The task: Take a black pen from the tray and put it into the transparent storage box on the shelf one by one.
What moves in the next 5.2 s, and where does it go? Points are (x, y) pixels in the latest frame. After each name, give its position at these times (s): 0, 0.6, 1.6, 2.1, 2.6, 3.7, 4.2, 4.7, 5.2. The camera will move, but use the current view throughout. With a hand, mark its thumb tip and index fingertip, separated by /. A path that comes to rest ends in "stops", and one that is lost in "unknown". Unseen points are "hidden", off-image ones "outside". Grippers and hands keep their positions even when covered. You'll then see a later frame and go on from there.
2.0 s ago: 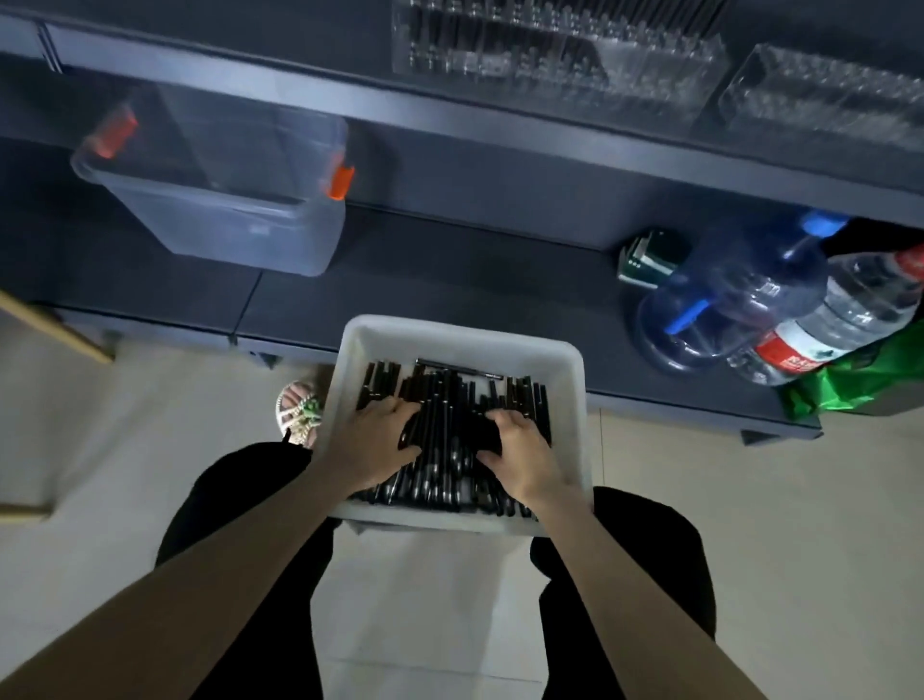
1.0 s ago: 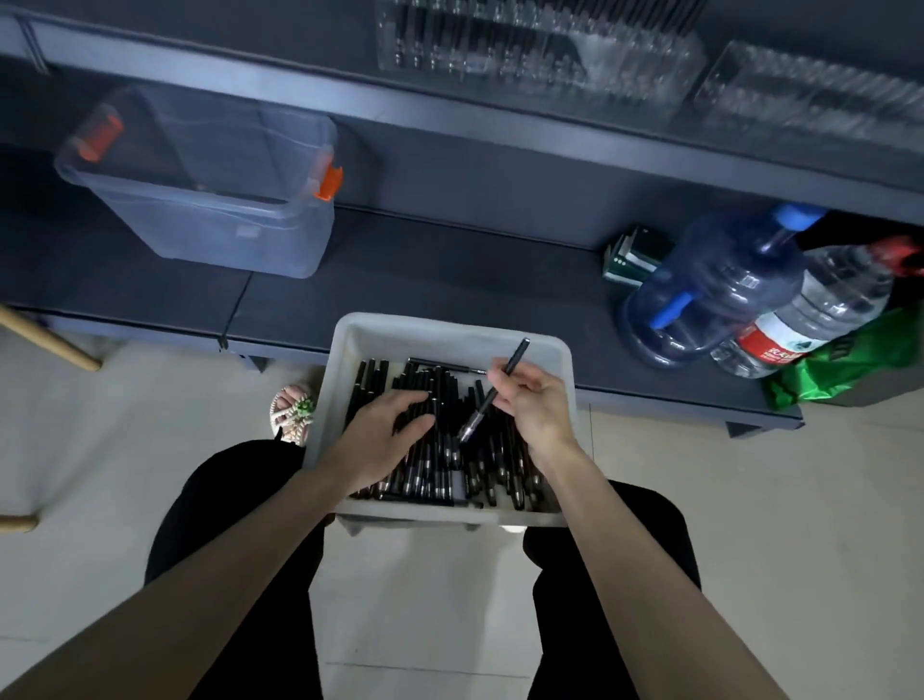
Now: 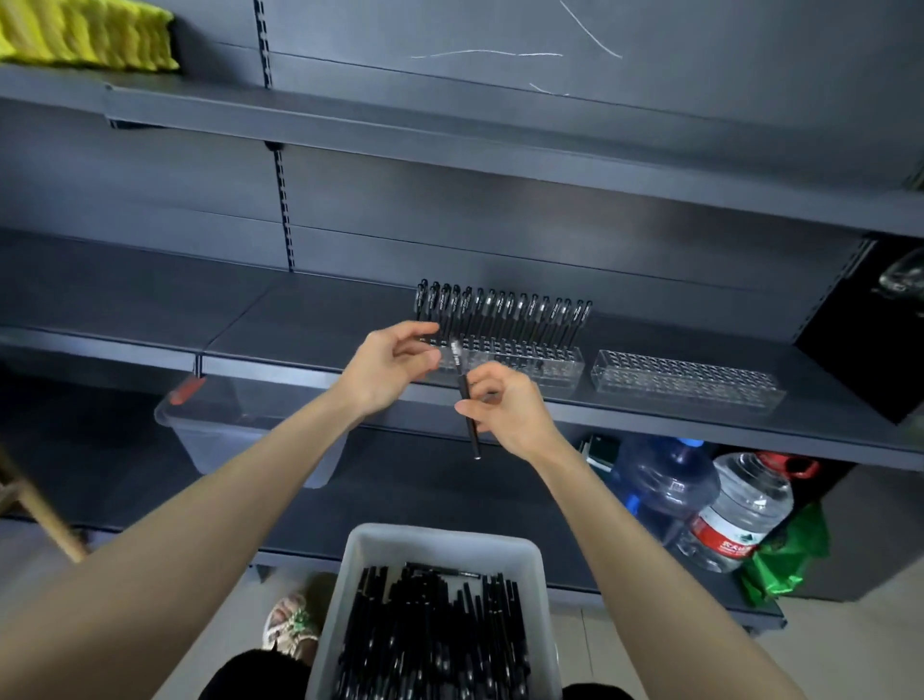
black pen: (466, 400) (484, 304) (472, 314) hidden hidden hidden hidden hidden hidden
black pen: hidden hidden hidden hidden hidden (472, 472) (499, 342) (493, 311) (484, 319)
left hand: (436, 356)/(437, 331) (420, 352)/(405, 325) (416, 355)/(405, 331) (408, 429)/(397, 399) (401, 634)/(394, 592) (436, 497)/(444, 488) (460, 378)/(453, 353) (439, 372)/(439, 347) (440, 371)/(439, 350)
right hand: (454, 404)/(463, 386) (481, 302)/(495, 260) (481, 317)/(478, 288) (472, 429)/(482, 397) (450, 645)/(463, 607) (487, 472)/(496, 444) (516, 327)/(534, 303) (501, 302)/(509, 280) (491, 313)/(492, 292)

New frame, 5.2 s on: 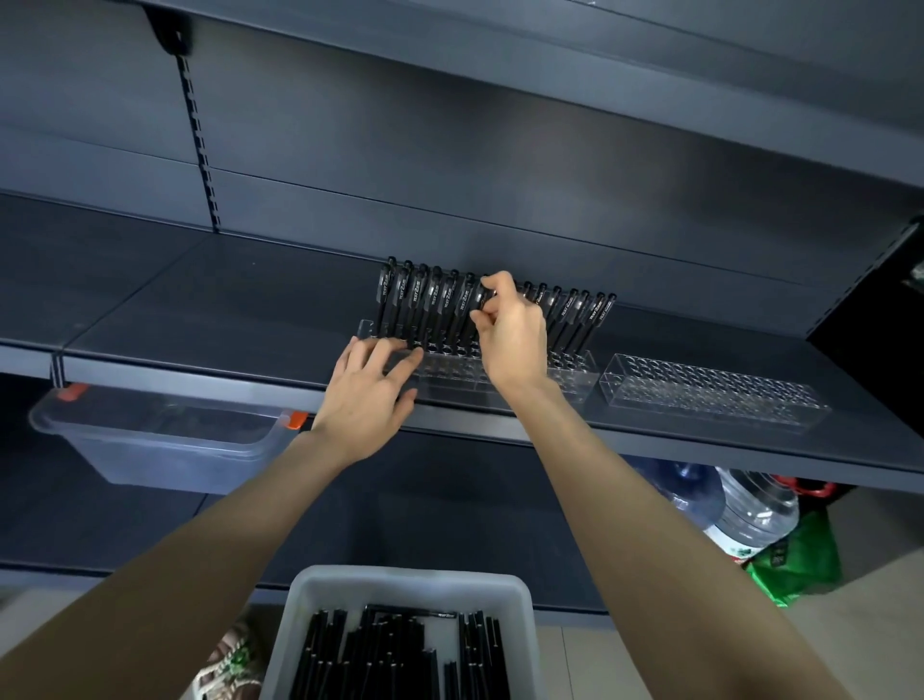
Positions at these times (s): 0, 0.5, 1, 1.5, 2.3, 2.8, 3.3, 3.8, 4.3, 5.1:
black pen: hidden hidden hidden outside (477, 498) (506, 361) (502, 311) (486, 320) hidden hidden
left hand: (411, 386)/(409, 355) (383, 507)/(382, 472) outside/(362, 668) outside/(368, 688) (418, 547)/(420, 520) (450, 413)/(445, 381) (430, 392)/(432, 349) (432, 391)/(430, 353) (409, 455)/(407, 420) outside/(358, 679)
right hand: (483, 308)/(485, 280) (471, 476)/(482, 445) outside/(440, 684) outside (505, 500)/(523, 456) (530, 337)/(554, 306) (516, 300)/(525, 272) (497, 313)/(498, 282) (480, 407)/(493, 374) outside

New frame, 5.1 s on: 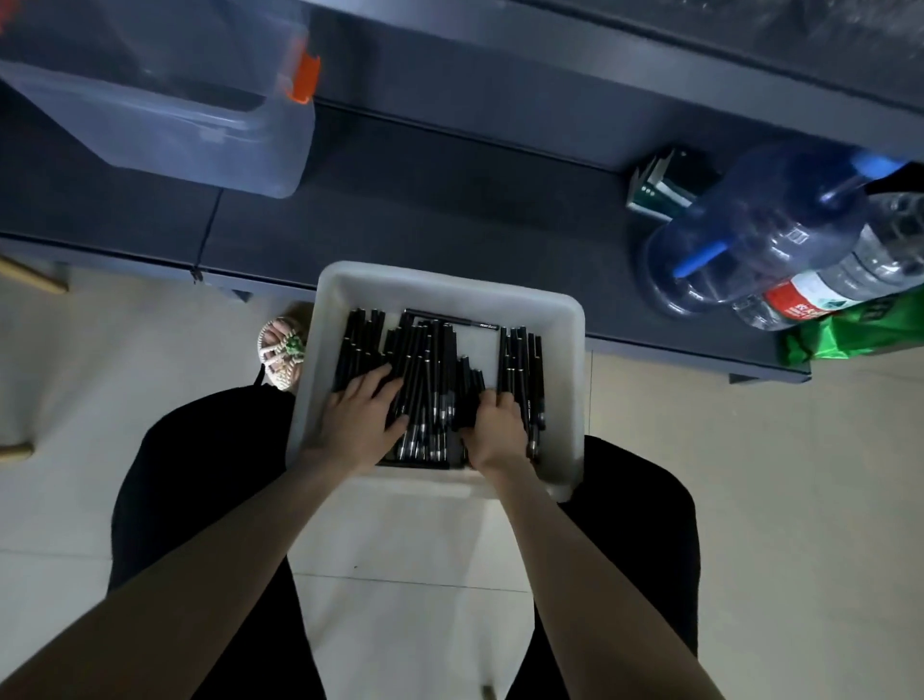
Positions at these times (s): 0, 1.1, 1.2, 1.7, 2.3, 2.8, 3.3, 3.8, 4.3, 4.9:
black pen: hidden (486, 279) (477, 286) (510, 264) outside outside outside hidden hidden hidden
left hand: (407, 409)/(399, 368) (429, 272)/(443, 247) (418, 275)/(435, 255) (439, 278)/(449, 261) outside outside outside (425, 274)/(424, 230) (410, 414)/(403, 373) (410, 398)/(405, 359)
right hand: (461, 426)/(485, 396) (525, 288)/(522, 276) (514, 305)/(519, 280) (559, 263)/(571, 233) outside outside outside (524, 261)/(532, 233) (456, 422)/(479, 391) (483, 396)/(482, 390)

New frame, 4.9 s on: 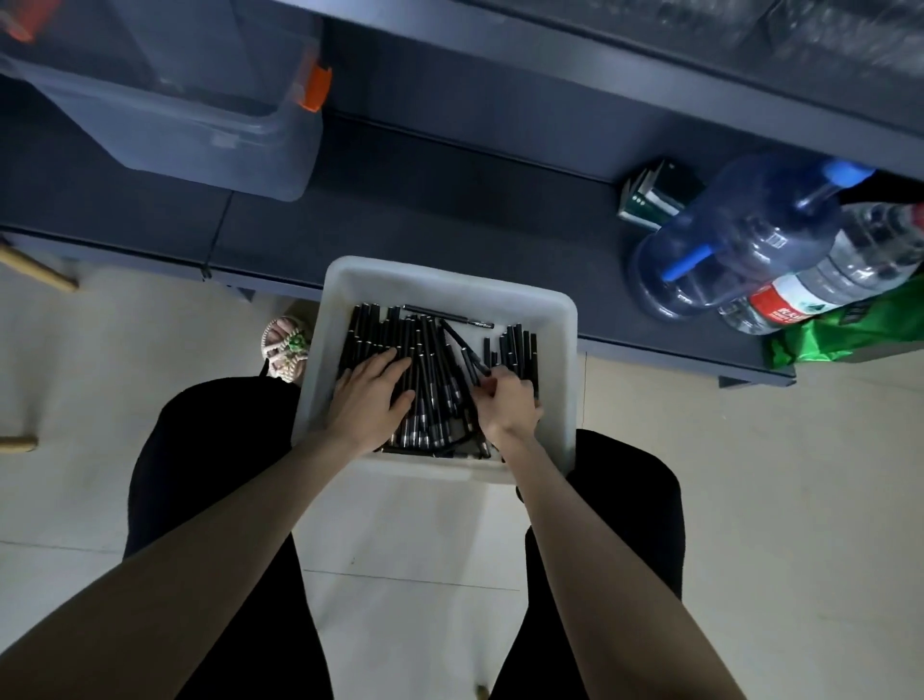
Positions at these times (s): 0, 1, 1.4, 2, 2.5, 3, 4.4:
black pen: (468, 351) (626, 63) outside outside outside hidden hidden
left hand: (411, 385)/(406, 349) (504, 101)/(513, 134) outside outside outside (498, 106)/(482, 72) (427, 381)/(426, 345)
right hand: (481, 386)/(479, 380) (699, 61)/outside outside outside outside (629, 60)/outside (508, 382)/(505, 373)

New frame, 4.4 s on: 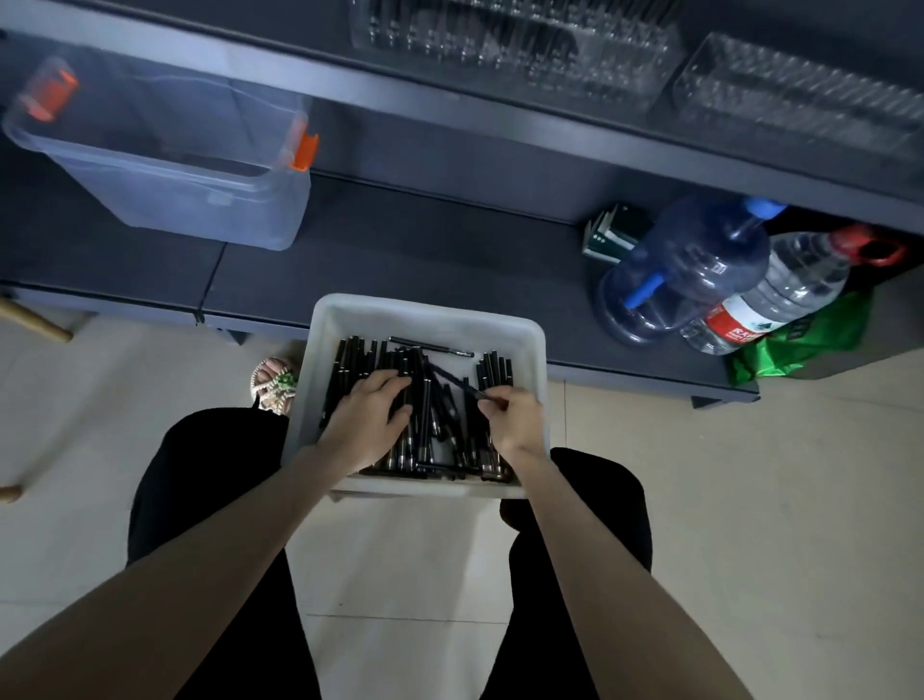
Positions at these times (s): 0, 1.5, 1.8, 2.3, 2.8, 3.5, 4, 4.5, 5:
black pen: (462, 384) outside outside outside hidden hidden hidden hidden hidden
black pen: hidden hidden hidden hidden hidden hidden (471, 388) (471, 314) (608, 64)
left hand: (408, 400)/(406, 369) (527, 25)/outside (486, 93)/(489, 19) (499, 69)/(493, 25) (486, 85)/(486, 31) (406, 408)/(400, 376) (399, 416)/(394, 389) (436, 328)/(445, 297) (548, 135)/(559, 119)
right hand: (483, 400)/(481, 393) outside outside outside outside (454, 416)/(469, 385) (468, 412)/(466, 401) (508, 312)/(516, 303) (641, 33)/outside

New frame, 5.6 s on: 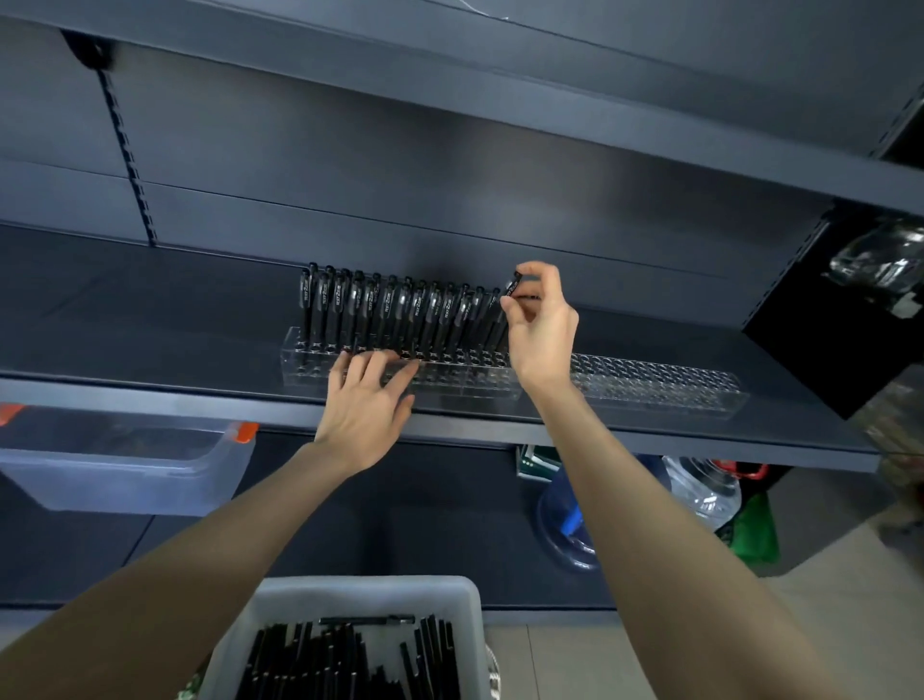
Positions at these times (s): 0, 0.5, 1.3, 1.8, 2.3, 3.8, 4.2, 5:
black pen: (498, 315) (476, 319) hidden hidden hidden hidden hidden hidden
black pen: hidden hidden hidden hidden outside (526, 314) (500, 317) (490, 327)
left hand: (402, 400)/(406, 365) (404, 393)/(407, 366) (357, 524)/(356, 480) outside/(321, 688) outside/(319, 695) (431, 379)/(426, 351) (424, 390)/(414, 369) (416, 391)/(417, 362)
right hand: (511, 299)/(518, 270) (496, 321)/(485, 285) (445, 481)/(449, 452) outside/(397, 699) outside (542, 312)/(556, 274) (516, 313)/(515, 277) (498, 324)/(500, 287)

